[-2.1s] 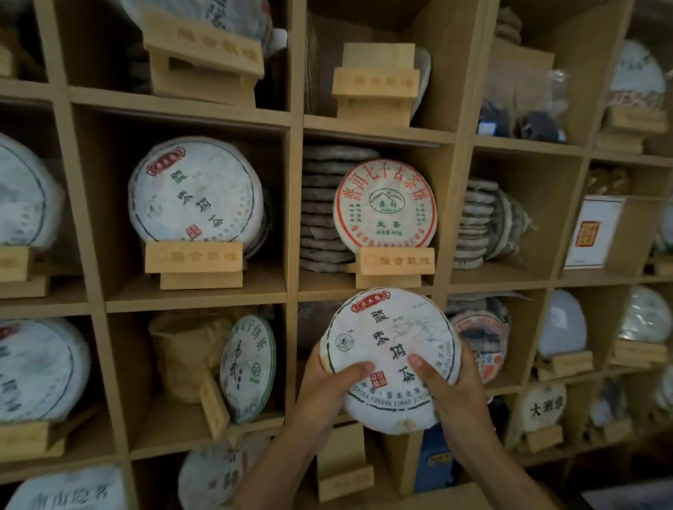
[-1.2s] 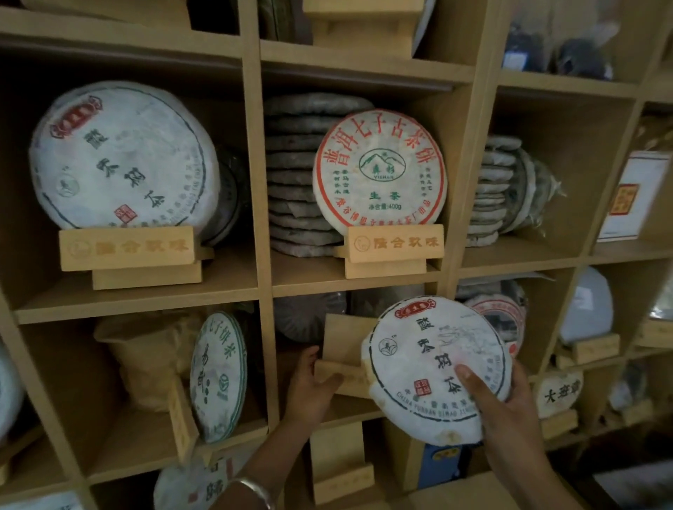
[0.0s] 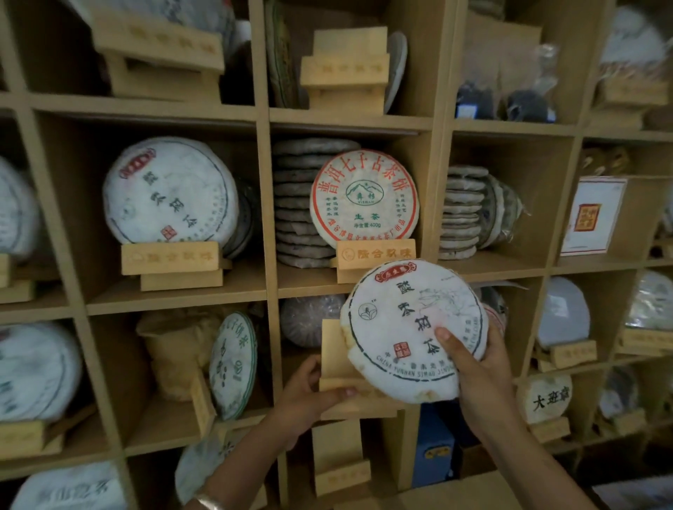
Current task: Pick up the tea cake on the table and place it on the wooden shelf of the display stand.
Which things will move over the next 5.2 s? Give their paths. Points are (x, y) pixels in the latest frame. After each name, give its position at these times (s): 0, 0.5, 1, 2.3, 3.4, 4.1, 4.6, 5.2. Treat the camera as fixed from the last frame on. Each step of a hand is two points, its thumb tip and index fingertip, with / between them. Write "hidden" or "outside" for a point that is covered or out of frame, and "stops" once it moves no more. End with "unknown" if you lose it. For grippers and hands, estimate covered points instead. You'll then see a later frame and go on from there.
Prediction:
white paper-wrapped round tea cake: (414, 331) (394, 289) (383, 279) (388, 284) (370, 281) (366, 302) (346, 314) (350, 311)
small wooden tea cake stand: (352, 381) (387, 399) (380, 380) (396, 384) (375, 388) (373, 406) (368, 404) (366, 410)
left hand: (356, 392)/(339, 361) (373, 405)/(350, 357) (370, 389)/(348, 352) (384, 386)/(357, 344) (302, 300)/(270, 261) (327, 367)/(287, 318) (361, 420)/(316, 355) (355, 422)/(313, 357)
right hand: (439, 335)/(460, 305) (424, 297)/(450, 257) (413, 293)/(443, 249) (453, 269)/(454, 255) (401, 386)/(409, 346) (406, 407)/(403, 363) (441, 341)/(435, 328) (405, 341)/(419, 319)

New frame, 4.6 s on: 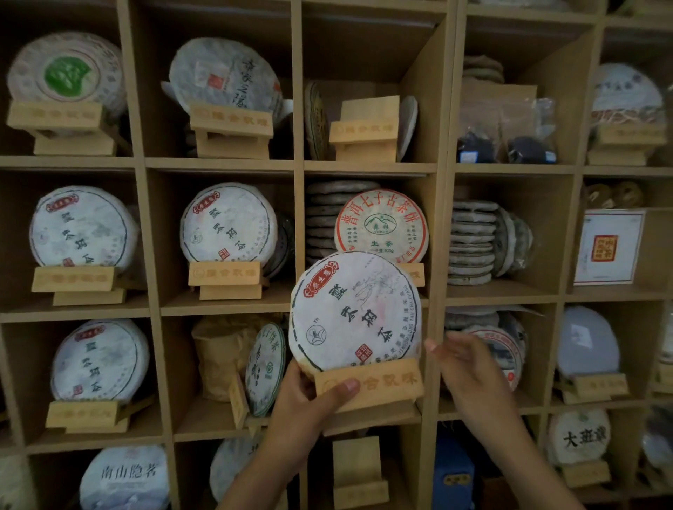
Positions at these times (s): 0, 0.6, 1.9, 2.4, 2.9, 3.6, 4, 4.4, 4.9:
white paper-wrapped round tea cake: (355, 317) (359, 316) (364, 363) (356, 357) (356, 348) (354, 347) (351, 346) (351, 346) hidden
small wooden tea cake stand: (369, 387) (367, 392) (364, 427) (358, 410) (357, 393) (355, 392) (353, 392) (353, 392) hidden
left hand: (360, 392)/(331, 349) (355, 393)/(328, 350) (356, 425)/(336, 387) (348, 411)/(335, 380) (350, 390)/(332, 367) (346, 394)/(325, 382) (335, 444)/(335, 426) (400, 454)/(404, 439) outside
right hand: (428, 339)/(430, 333) (401, 340)/(415, 324) (380, 417)/(386, 394) (373, 397)/(377, 377) (368, 382)/(374, 364) (367, 382)/(375, 368) (406, 426)/(404, 421) (511, 496)/(506, 489) unknown

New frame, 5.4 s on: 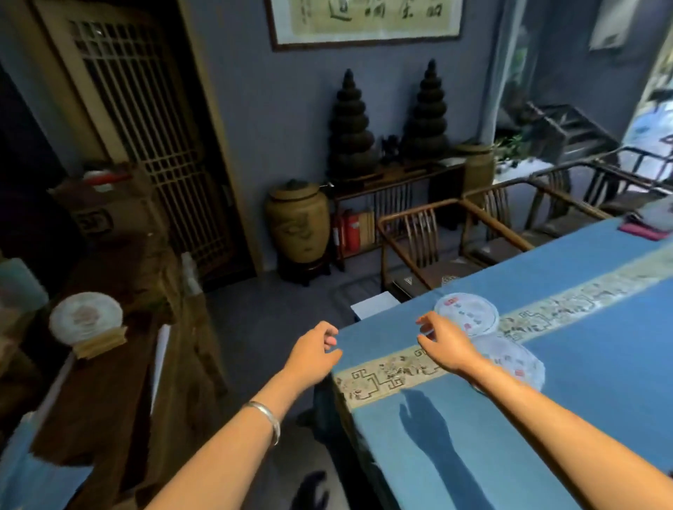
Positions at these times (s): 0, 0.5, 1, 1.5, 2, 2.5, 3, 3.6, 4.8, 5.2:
white paper-wrapped round tea cake: (511, 363) (511, 363) (511, 363) (503, 368) (502, 380) (477, 393) (447, 351) (272, 289) hidden hidden
left hand: (338, 353)/(337, 338) (429, 332)/(429, 322) (467, 352)/(461, 344) (489, 373)/(471, 362) (482, 378)/(467, 365) (464, 380)/(458, 365) (433, 336)/(428, 329) (209, 309)/(151, 289) unknown
right hand: (420, 337)/(419, 325) (511, 328)/(511, 322) (532, 351)/(541, 345) (510, 363)/(537, 368) (511, 377)/(536, 388) (487, 396)/(497, 407) (458, 356)/(481, 342) (285, 305)/(299, 278) unknown

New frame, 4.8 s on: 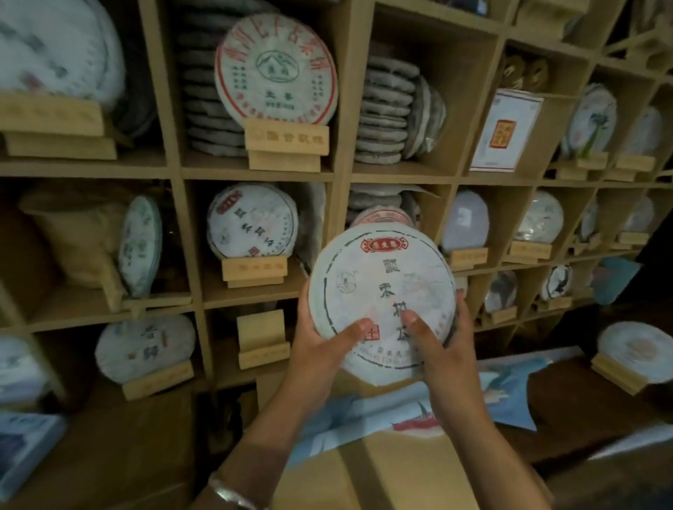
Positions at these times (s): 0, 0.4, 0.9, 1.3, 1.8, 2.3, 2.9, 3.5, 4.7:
white paper-wrapped round tea cake: (382, 302) (355, 307) (356, 307) (353, 312) (359, 316) (374, 309) (403, 263) (401, 220) (362, 235)
small wooden tea cake stand: (262, 339) (262, 339) (262, 339) (261, 339) (270, 335) (301, 361) (319, 293) (363, 311) (363, 310)
left hand: (374, 327)/(334, 273) (340, 324)/(311, 292) (251, 363)/(244, 346) (262, 363)/(234, 340) (271, 361)/(254, 342) (294, 392)/(278, 366) (322, 324)/(316, 283) (340, 321)/(334, 276) (345, 316)/(329, 274)
right hand: (408, 314)/(446, 280) (373, 312)/(390, 286) (367, 310)/(380, 291) (365, 316)/(379, 297) (370, 320)/(384, 300) (389, 315)/(404, 294) (433, 268)/(445, 236) (426, 232)/(453, 195) (411, 255)/(412, 235)

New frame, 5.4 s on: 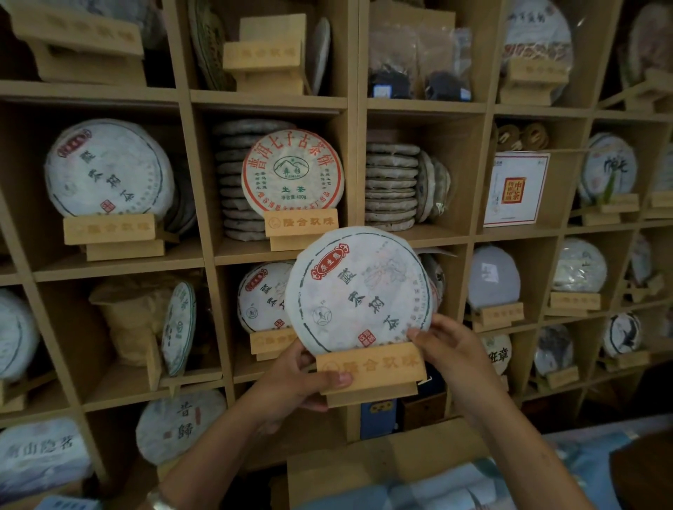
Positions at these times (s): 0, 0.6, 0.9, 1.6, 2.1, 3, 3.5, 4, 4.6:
white paper-wrapped round tea cake: (360, 297) (358, 296) (362, 288) (361, 290) (367, 296) (365, 299) (346, 313) (311, 334) (306, 399)
small wooden tea cake stand: (370, 372) (366, 376) (366, 371) (365, 372) (374, 377) (375, 383) (359, 393) (321, 406) (315, 462)
left hand: (352, 384)/(335, 341) (343, 385)/(331, 340) (329, 356)/(319, 323) (320, 282)/(316, 261) (319, 276)/(327, 276) (335, 278)/(330, 251) (324, 287)/(307, 273) (296, 408)/(288, 371) (302, 480)/(295, 435)
right hand: (409, 330)/(406, 320) (384, 361)/(385, 337) (390, 362)/(390, 340) (389, 365)/(387, 342) (394, 371)/(392, 349) (388, 368)/(392, 354) (372, 381)/(377, 365) (341, 404)/(342, 386) (328, 476)/(333, 450)

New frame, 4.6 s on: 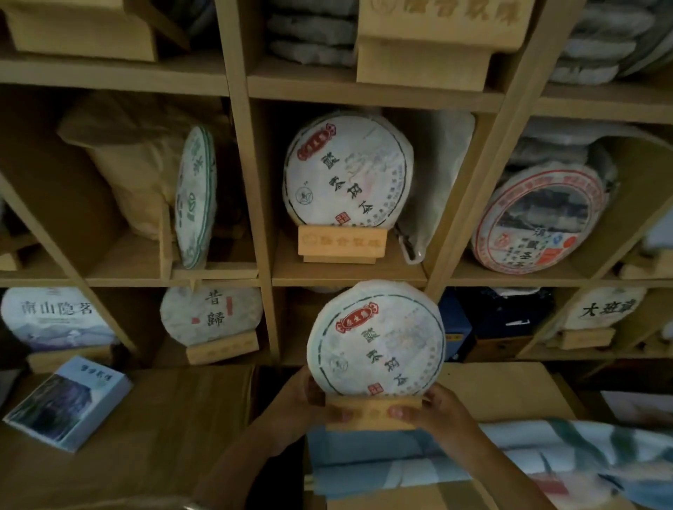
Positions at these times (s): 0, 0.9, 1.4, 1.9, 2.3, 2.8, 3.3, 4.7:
white paper-wrapped round tea cake: (376, 343) (338, 320) (343, 310) (343, 304) (342, 305) (342, 305) hidden hidden
small wooden tea cake stand: (373, 412) (344, 370) (345, 351) (340, 338) (339, 339) (339, 339) hidden hidden
left hand: (353, 424)/(346, 364) (330, 376)/(324, 340) (329, 358)/(324, 325) (327, 342)/(314, 312) (313, 354)/(311, 338) (363, 402)/(364, 387) outside unknown
right hand: (385, 426)/(390, 388) (358, 366)/(358, 353) (359, 352)/(360, 335) (352, 340)/(358, 322) (361, 349)/(370, 337) (452, 416)/(450, 397) outside unknown

